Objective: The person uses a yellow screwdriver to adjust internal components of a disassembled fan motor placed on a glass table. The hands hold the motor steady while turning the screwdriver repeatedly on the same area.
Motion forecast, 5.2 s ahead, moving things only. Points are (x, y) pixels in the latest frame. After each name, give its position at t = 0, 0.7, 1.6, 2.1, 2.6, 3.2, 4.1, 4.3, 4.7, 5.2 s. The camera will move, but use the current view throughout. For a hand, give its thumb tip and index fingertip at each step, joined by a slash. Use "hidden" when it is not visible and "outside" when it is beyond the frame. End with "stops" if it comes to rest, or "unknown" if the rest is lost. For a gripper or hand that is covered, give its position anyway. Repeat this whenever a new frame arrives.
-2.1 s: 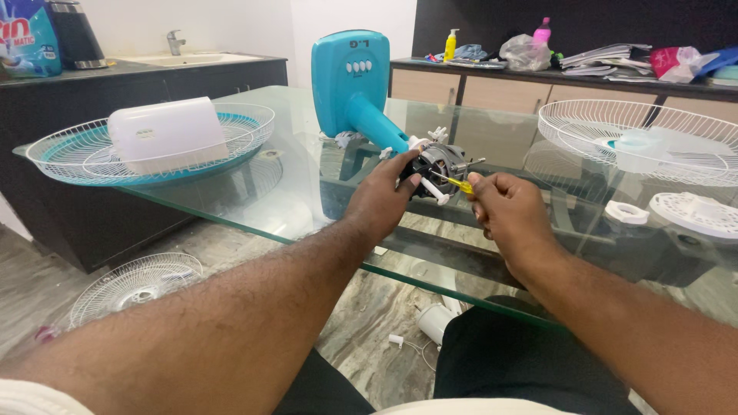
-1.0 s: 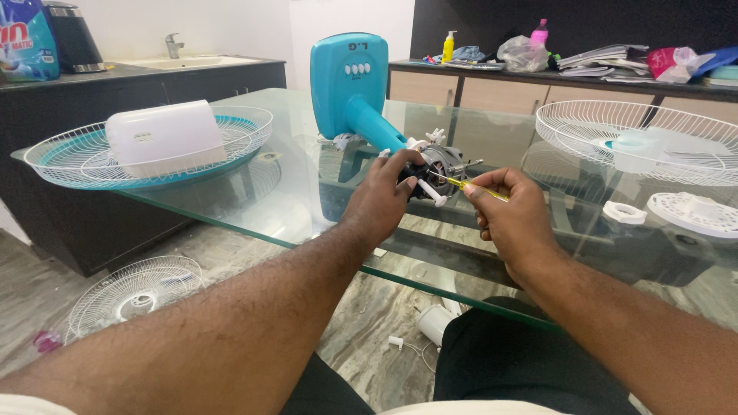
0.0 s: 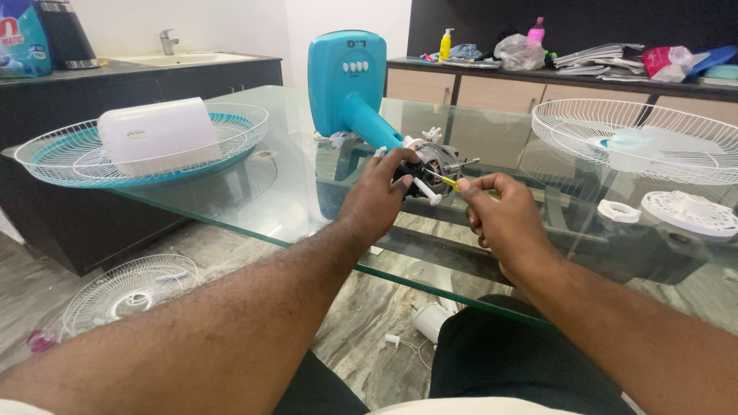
left hand: (410, 177)/(416, 159) (410, 178)/(420, 164) (410, 177)/(400, 155) (414, 175)/(397, 156) (414, 177)/(408, 153) (414, 176)/(412, 150) stops
right hand: (462, 183)/(465, 194) (454, 188)/(458, 196) (467, 188)/(455, 191) (463, 198)/(458, 201) (462, 197)/(452, 203) (463, 191)/(445, 205) (477, 174)/(460, 210) (458, 193)/(464, 208) (472, 180)/(463, 201) (470, 175)/(455, 206)

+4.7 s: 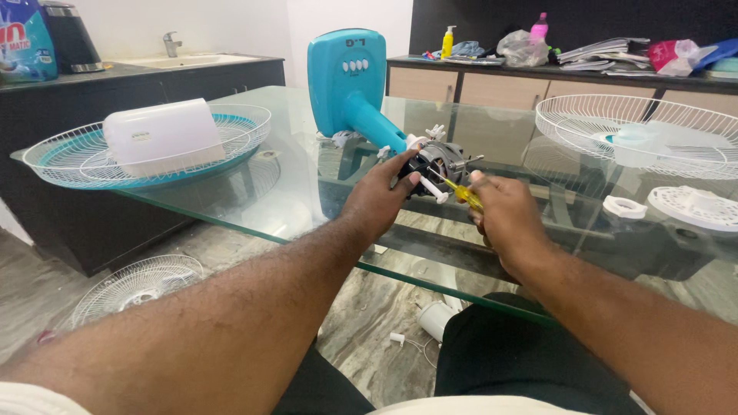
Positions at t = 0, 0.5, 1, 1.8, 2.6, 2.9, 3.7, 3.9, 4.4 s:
yellow screwdriver: (461, 193) (460, 190) (442, 181) (460, 191) (453, 184) (462, 195) (461, 175) (442, 169) (461, 187)
right hand: (475, 176)/(465, 198) (472, 172)/(458, 202) (442, 188)/(454, 202) (464, 176)/(456, 209) (448, 198)/(463, 191) (457, 186)/(453, 200) (449, 189)/(467, 175) (441, 179)/(454, 181) (464, 178)/(464, 192)

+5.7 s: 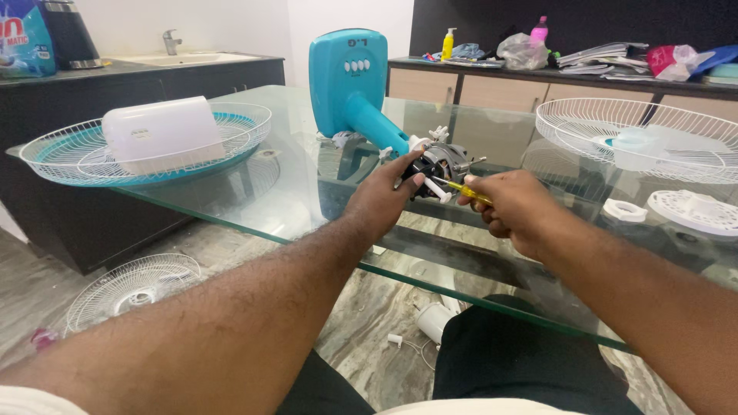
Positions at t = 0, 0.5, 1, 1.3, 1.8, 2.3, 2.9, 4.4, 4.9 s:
right hand: (468, 177)/(461, 200) (479, 179)/(464, 206) (463, 184)/(470, 196) (469, 178)/(462, 210) (460, 181)/(461, 209) (456, 189)/(467, 188) (466, 179)/(463, 206) (448, 190)/(468, 181) (457, 196)/(475, 197)

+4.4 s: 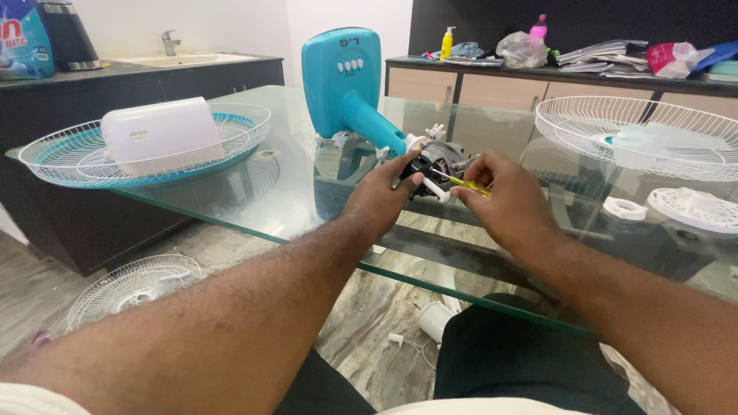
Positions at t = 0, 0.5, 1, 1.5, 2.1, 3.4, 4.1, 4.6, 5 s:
right hand: (448, 188)/(468, 179) (457, 194)/(475, 195) (466, 178)/(466, 180) (465, 197)/(472, 205) (472, 186)/(459, 212) (463, 186)/(468, 207) (494, 161)/(482, 182) (460, 188)/(472, 185) (469, 193)/(478, 200)

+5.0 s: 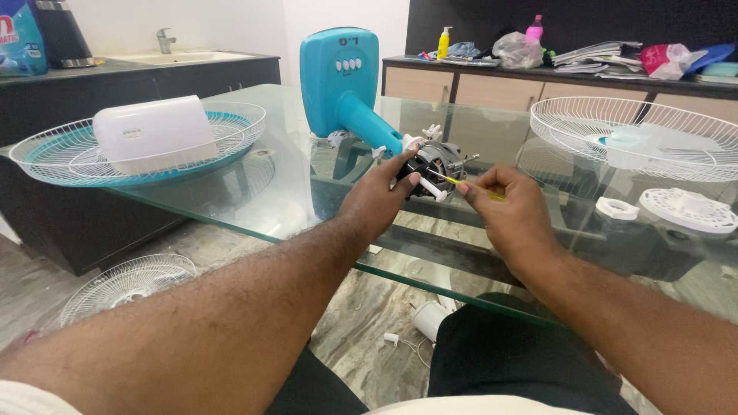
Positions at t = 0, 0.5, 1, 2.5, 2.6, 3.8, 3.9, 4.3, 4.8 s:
right hand: (464, 192)/(473, 199) (468, 179)/(469, 199) (464, 172)/(460, 202) (455, 189)/(452, 210) (460, 181)/(452, 206) (470, 170)/(463, 202) (461, 181)/(472, 195) (468, 158)/(473, 189) (474, 177)/(462, 204)

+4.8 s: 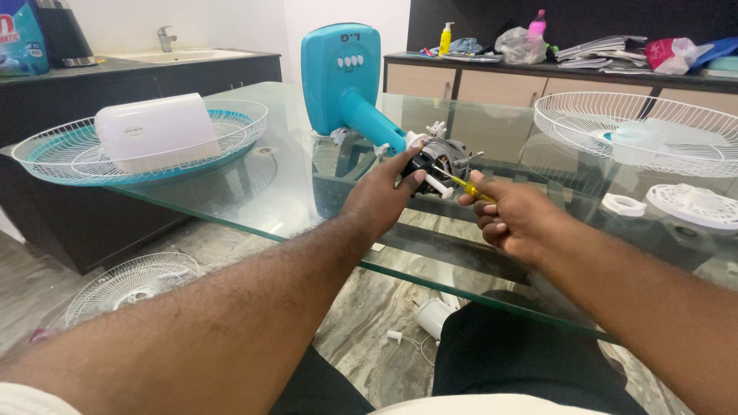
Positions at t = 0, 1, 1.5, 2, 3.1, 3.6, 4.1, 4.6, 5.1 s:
right hand: (478, 173)/(466, 201) (469, 177)/(474, 189) (470, 178)/(465, 208) (485, 154)/(477, 176) (472, 182)/(481, 190) (474, 174)/(479, 184) (476, 175)/(478, 189) (473, 178)/(478, 185) (473, 180)/(481, 182)

